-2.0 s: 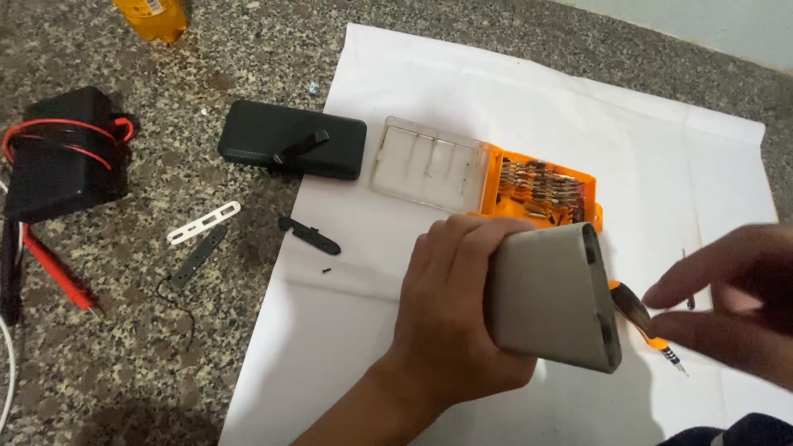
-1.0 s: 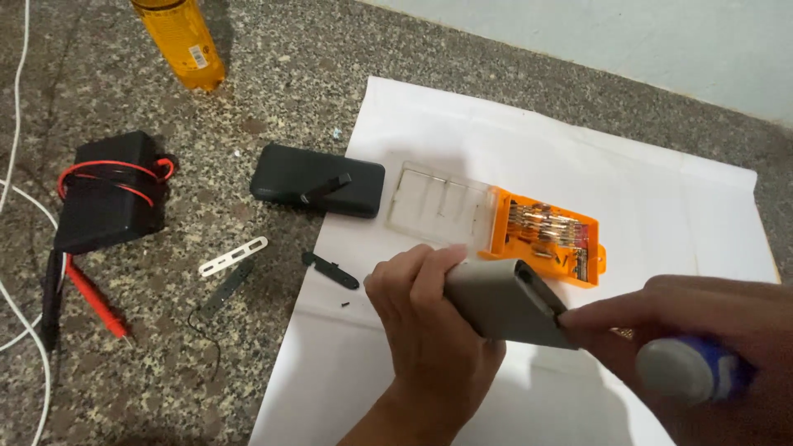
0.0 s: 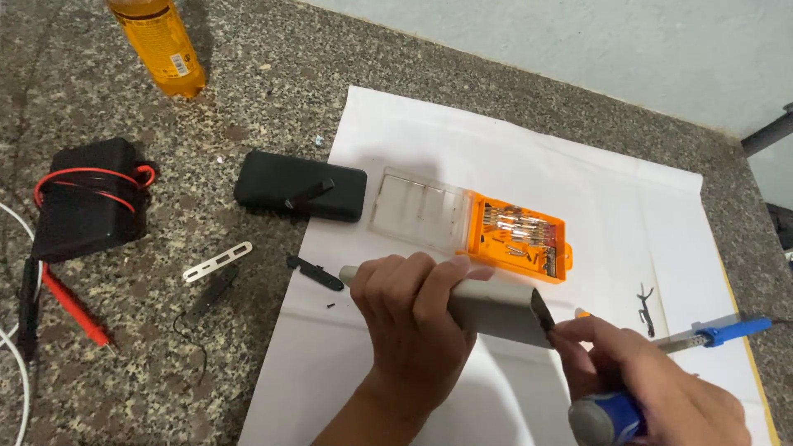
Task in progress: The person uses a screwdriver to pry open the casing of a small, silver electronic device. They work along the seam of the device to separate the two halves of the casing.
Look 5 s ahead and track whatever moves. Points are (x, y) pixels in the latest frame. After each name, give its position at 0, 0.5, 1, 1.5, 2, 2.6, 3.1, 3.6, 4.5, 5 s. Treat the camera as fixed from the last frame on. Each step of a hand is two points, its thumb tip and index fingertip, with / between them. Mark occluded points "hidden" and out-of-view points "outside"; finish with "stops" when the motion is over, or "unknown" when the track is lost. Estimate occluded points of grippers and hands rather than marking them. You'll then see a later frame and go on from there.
silver power bank: (468, 302) (474, 304) (462, 298) (474, 307) (488, 316) (492, 315) (499, 310) (517, 324) (470, 350) (471, 363)
screwdriver with blue and gray handle: (612, 418) (597, 419) (653, 385) (631, 405) (610, 407) (617, 408) (640, 376) (641, 365) (634, 388) (606, 392)
left hand: (462, 265)/(463, 262) (472, 265)/(467, 266) (482, 262)/(442, 261) (484, 271)/(472, 272) (489, 281)/(498, 277) (483, 279)/(499, 275) (487, 273)/(505, 268) (508, 287)/(526, 285) (444, 369)/(498, 310) (473, 394)/(500, 324)
right hand: (588, 388)/(561, 336) (591, 364)/(568, 332) (565, 321)/(571, 320) (552, 342)/(559, 327) (568, 362)/(558, 348) (568, 362)/(564, 347) (566, 348)/(566, 321) (574, 367)/(569, 352) (738, 401)/(741, 417) (710, 367)/(706, 381)

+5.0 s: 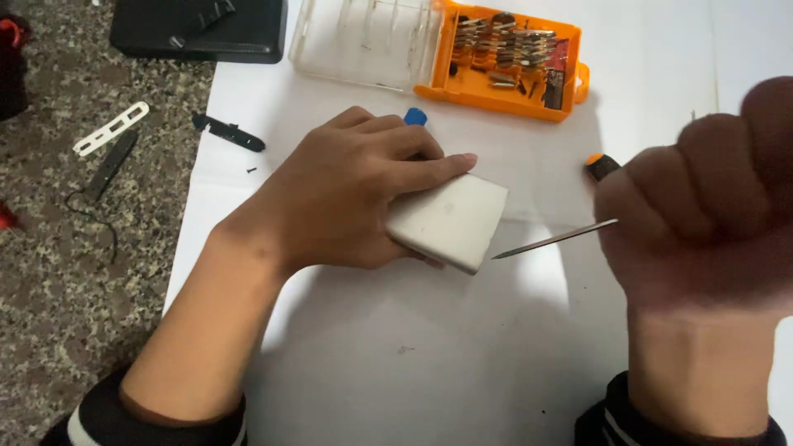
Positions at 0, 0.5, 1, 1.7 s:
silver power bank: (436, 218) (438, 221) (431, 216) (428, 199)
screwdriver with blue and gray handle: (601, 225) (565, 232) (714, 195) (657, 174)
left hand: (442, 255)/(471, 165) (440, 268)/(469, 171) (431, 270)/(461, 168) (425, 277)/(462, 161)
right hand: (784, 155)/(771, 189) (755, 126)/(704, 204) (692, 235)/(675, 233) (567, 216)/(639, 187)

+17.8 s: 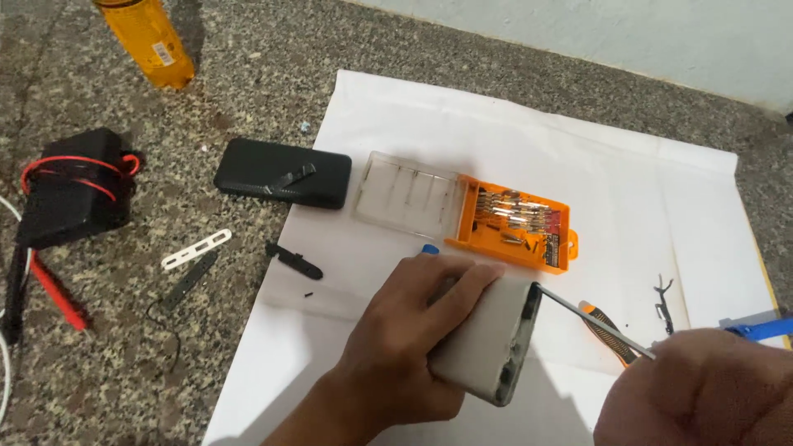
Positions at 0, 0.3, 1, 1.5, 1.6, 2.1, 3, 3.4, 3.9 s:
silver power bank: (476, 332) (476, 334) (482, 337) (486, 338) stops
left hand: (453, 353)/(496, 266) (454, 352)/(499, 272) (462, 355)/(503, 279) (458, 358)/(508, 283) (457, 356)/(508, 283) (458, 359)/(508, 285) stops

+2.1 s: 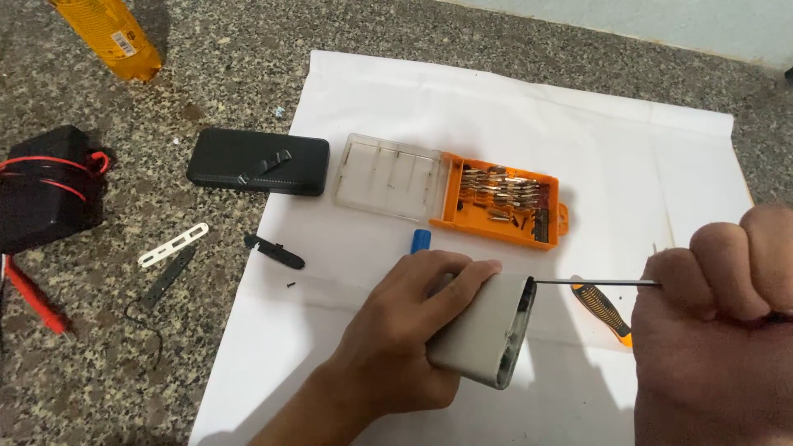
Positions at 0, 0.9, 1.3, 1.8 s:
right hand: outside (787, 254)/outside (781, 253)/(789, 296) (785, 256)/(786, 290)

